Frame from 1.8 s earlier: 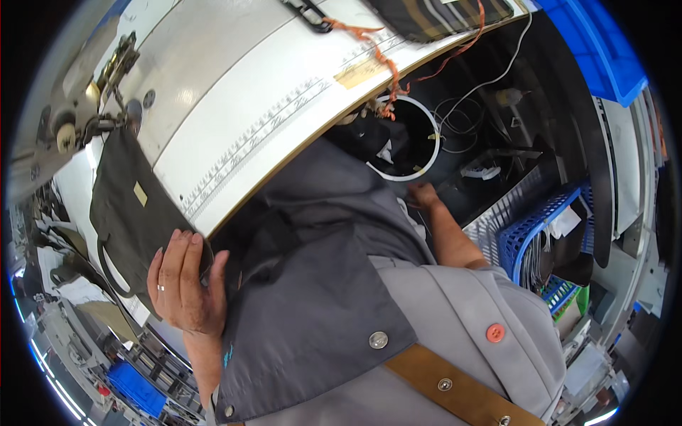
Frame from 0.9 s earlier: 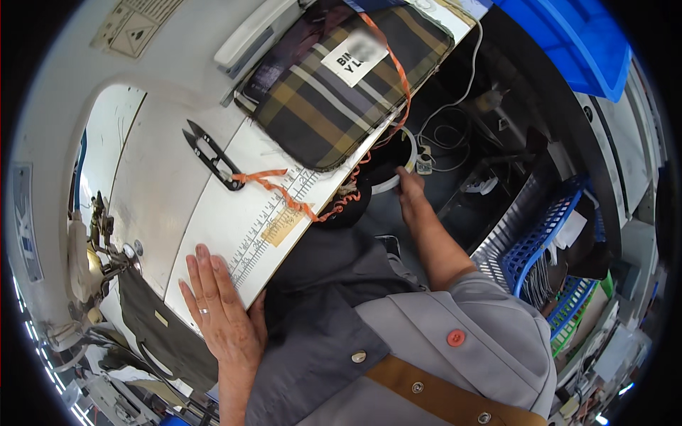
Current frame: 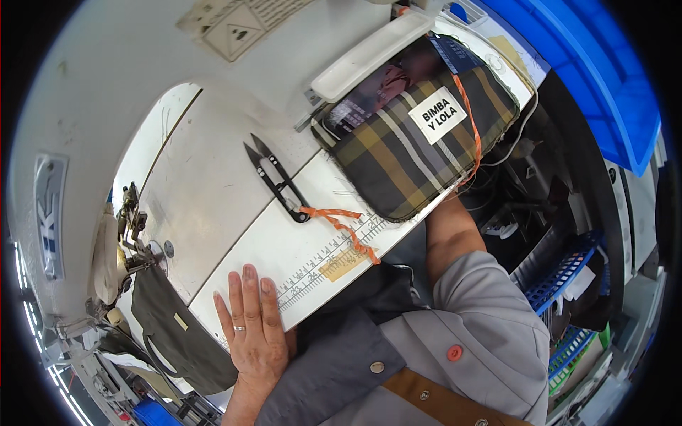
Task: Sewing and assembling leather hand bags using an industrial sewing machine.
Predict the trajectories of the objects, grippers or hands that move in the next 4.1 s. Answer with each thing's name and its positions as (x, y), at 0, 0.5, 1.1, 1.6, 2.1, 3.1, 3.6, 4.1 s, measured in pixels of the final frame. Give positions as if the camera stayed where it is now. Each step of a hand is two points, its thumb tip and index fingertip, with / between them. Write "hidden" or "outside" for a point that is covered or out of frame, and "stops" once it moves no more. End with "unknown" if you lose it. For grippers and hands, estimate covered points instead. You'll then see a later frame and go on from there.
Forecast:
dark olive bag panel with handle: (179, 332) (179, 332) (186, 347) (181, 346) (176, 353) (172, 343) (154, 311) (143, 279)
left hand: (287, 312)/(260, 276) (318, 307)/(287, 259) (249, 355)/(240, 351) (231, 355)/(226, 348) (238, 357)/(229, 353) (224, 323)/(199, 297) (192, 286)/(172, 260) (162, 253)/(157, 238)
right hand: (418, 159)/(412, 160) (420, 257)/(417, 249) (372, 258)/(375, 254) (260, 356)/(237, 351) (246, 354)/(234, 353) (254, 354)/(246, 357) (217, 321)/(213, 320) (188, 284)/(184, 280)

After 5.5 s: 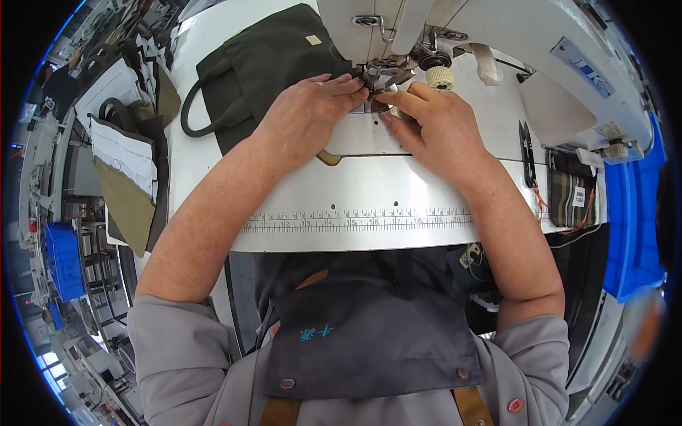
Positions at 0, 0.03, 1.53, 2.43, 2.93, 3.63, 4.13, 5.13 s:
dark olive bag panel with handle: (272, 77) (271, 77) (277, 167) (281, 151) (279, 133) (280, 112) (278, 102) (276, 143)
left hand: (327, 105)/(361, 90) (327, 105)/(361, 89) (354, 136)/(360, 95) (357, 152)/(354, 104) (354, 163)/(363, 123) (350, 143)/(355, 113) (353, 127)/(358, 104) (342, 207)/(355, 165)
right hand: (388, 117)/(386, 101) (388, 117)/(386, 101) (388, 112)/(380, 100) (397, 142)/(384, 134) (396, 131)/(385, 124) (400, 118)/(386, 109) (395, 128)/(376, 110) (395, 109)/(384, 99)

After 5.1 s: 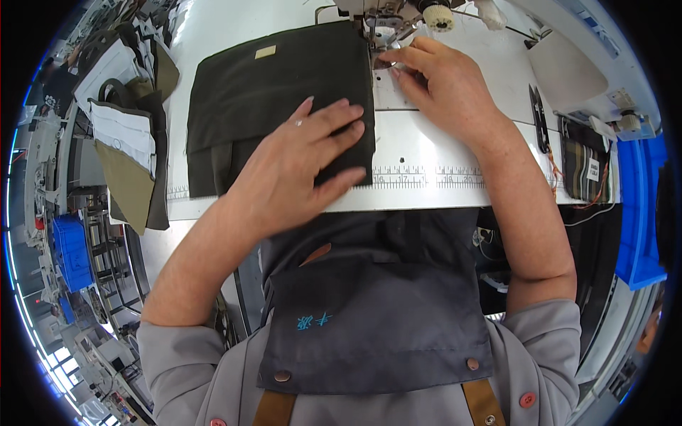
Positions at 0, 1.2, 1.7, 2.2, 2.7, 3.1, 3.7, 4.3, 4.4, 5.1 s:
dark olive bag panel with handle: (279, 112) (122, 300) (177, 288) (197, 290) stops
dark olive bag panel with handle: (124, 158) (124, 158) (124, 158) (124, 158) (123, 152) (100, 173) (219, 274) (298, 151) (322, 144) (285, 144)
left hand: (347, 170)/(359, 125) (73, 342)/(88, 342) (155, 333)/(162, 329) (135, 280)/(126, 277) (163, 73)/(136, 85) (50, 165)/(57, 159) (68, 165)/(95, 121) (266, 48)/(272, 27) (300, 55)/(300, 35) (359, 123)/(349, 109)
right hand: (401, 71)/(389, 61) (426, 64)/(406, 51) (431, 60)/(411, 47) (428, 72)/(409, 60) (420, 89)/(403, 74) (385, 89)/(376, 81) (384, 88)/(378, 81) (382, 96)/(377, 82) (389, 96)/(388, 82) (401, 114)/(380, 108)

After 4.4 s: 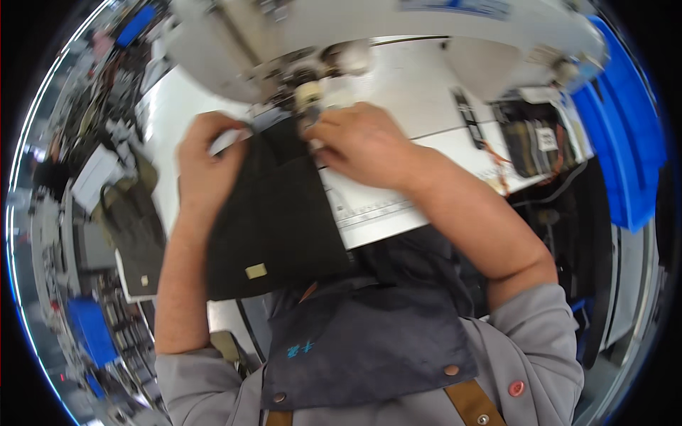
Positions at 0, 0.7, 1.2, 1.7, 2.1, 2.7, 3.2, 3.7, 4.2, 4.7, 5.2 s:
dark olive bag panel with handle: (272, 213) (257, 220) (256, 222) (252, 222) (252, 220) (254, 223) (253, 223) (251, 226) (241, 226) (218, 213) (192, 228)
left hand: (243, 138)/(238, 121) (305, 182)/(294, 172) (298, 179)/(293, 172) (284, 170)/(279, 172) (301, 180)/(278, 178) (297, 188)/(284, 181) (297, 182)/(286, 182) (296, 196)/(284, 185) (320, 261)/(296, 216) (198, 209)/(196, 216) (152, 229)/(155, 236)
right hand: (323, 151)/(319, 140) (336, 165)/(317, 165) (324, 169)/(314, 164) (302, 175)/(307, 168) (302, 178)/(309, 171) (308, 180)/(312, 171) (327, 162)/(315, 159) (326, 167)/(313, 159) (315, 184)/(314, 168) (303, 189)/(307, 178) (213, 200)/(219, 175)

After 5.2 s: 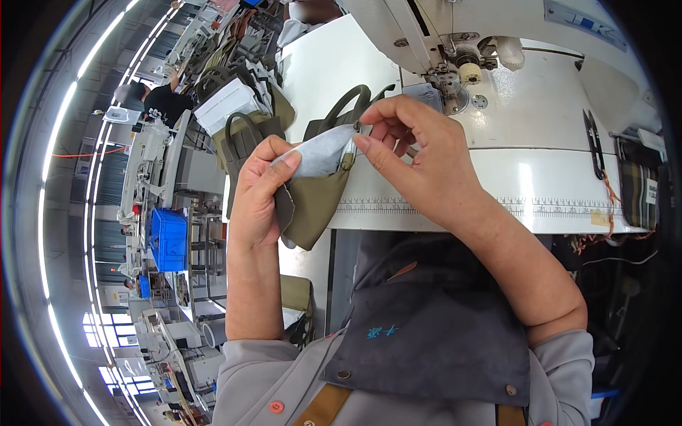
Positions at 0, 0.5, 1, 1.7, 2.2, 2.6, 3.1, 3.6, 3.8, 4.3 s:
dark olive bag panel with handle: (320, 170) (332, 175) (340, 178) (342, 175) (357, 194) (361, 192) stops
left hand: (287, 154)/(288, 162) (310, 170)/(308, 174) (327, 176)/(325, 178) (378, 203)/(375, 191) (404, 145)/(400, 147) (420, 157)/(412, 157) (418, 169)/(415, 162) (416, 172)/(415, 166) (417, 180)/(416, 173) (417, 186)/(417, 178)
right hand: (361, 143)/(371, 123) (375, 139)/(377, 130) (386, 141)/(384, 131) (399, 142)/(398, 137) (416, 146)/(417, 141) (436, 145)/(439, 147) (439, 162)/(444, 160) (432, 156)/(444, 163) (432, 168)/(447, 175) (442, 188)/(446, 184)

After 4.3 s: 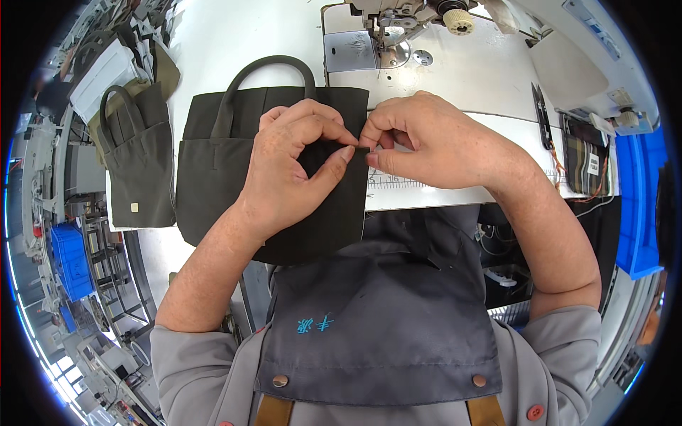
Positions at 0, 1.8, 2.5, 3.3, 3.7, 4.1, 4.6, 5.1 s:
dark olive bag panel with handle: (273, 174) (280, 176) (277, 170) (277, 169) (275, 170) (272, 169) (295, 152) (301, 114)
left hand: (344, 154)/(345, 145) (352, 163)/(343, 162) (347, 166)/(343, 165) (337, 166)/(344, 145) (338, 169)/(342, 157) (338, 193)/(347, 158) (366, 122)/(365, 93) (365, 78)/(367, 55)
right hand: (376, 155)/(377, 150) (376, 164)/(381, 160) (373, 166)/(379, 160) (385, 159)/(388, 151) (393, 188)/(370, 167) (388, 184)/(375, 160) (406, 101)/(402, 86) (399, 85)/(393, 66)

